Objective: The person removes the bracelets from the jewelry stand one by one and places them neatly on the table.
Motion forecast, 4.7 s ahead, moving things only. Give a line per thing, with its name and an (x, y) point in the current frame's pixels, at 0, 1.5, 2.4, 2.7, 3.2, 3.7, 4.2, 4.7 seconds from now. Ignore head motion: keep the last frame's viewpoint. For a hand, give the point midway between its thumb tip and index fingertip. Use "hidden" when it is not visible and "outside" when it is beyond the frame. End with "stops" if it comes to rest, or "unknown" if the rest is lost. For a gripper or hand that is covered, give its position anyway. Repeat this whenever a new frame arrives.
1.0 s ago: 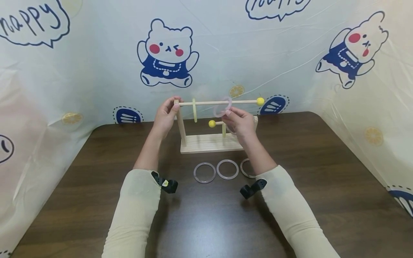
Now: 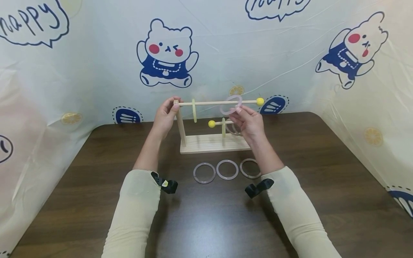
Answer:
translucent lilac bangle: (231, 105) (246, 103) (254, 102) (257, 103) (259, 105) (266, 105) (272, 107) (277, 116)
right hand: (230, 106) (245, 104) (254, 102) (256, 103) (259, 105) (266, 106) (271, 108) (279, 113)

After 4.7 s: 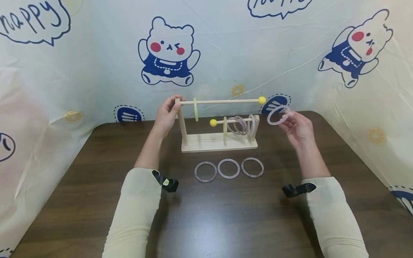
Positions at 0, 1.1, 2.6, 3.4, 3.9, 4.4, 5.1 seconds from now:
translucent lilac bangle: (279, 115) (284, 141) (275, 162) (277, 164) stops
right hand: (281, 112) (286, 137) (274, 157) (280, 163) stops

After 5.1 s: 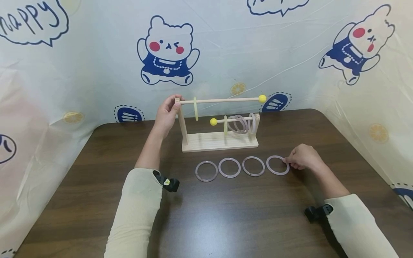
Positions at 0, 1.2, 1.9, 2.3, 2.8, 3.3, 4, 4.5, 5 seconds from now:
right hand: (282, 164) (263, 135) (237, 119) (228, 113) (212, 107) (198, 105) (189, 110) (194, 107) (193, 108)

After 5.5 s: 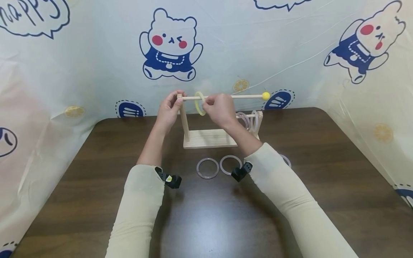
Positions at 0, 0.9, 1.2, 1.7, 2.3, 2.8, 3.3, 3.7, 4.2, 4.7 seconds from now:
yellow-green bangle: (201, 104) (210, 104) (213, 104) (216, 104) (223, 104) (229, 104) (234, 103) (238, 103) (243, 103) (246, 102)
right hand: (197, 103) (207, 103) (210, 103) (213, 104) (219, 104) (224, 104) (228, 104) (231, 103) (236, 102) (241, 101)

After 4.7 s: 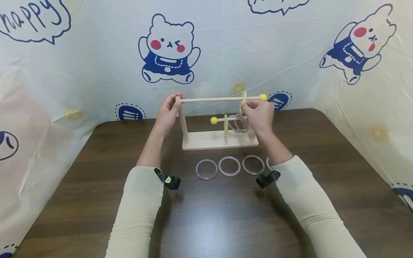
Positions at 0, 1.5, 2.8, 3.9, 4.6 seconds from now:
yellow-green bangle: (243, 103) (256, 102) (259, 102) (261, 113) (266, 122)
right hand: (238, 103) (254, 102) (259, 105) (264, 114) (269, 122)

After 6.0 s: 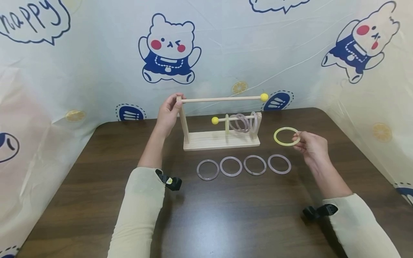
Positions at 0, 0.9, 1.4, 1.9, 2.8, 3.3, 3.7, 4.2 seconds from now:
yellow-green bangle: (287, 136) (298, 146) (303, 150) (304, 155) (303, 161) (304, 163) stops
right hand: (291, 137) (301, 142) (307, 146) (307, 152) (308, 158) (309, 161) (309, 165) (309, 165)

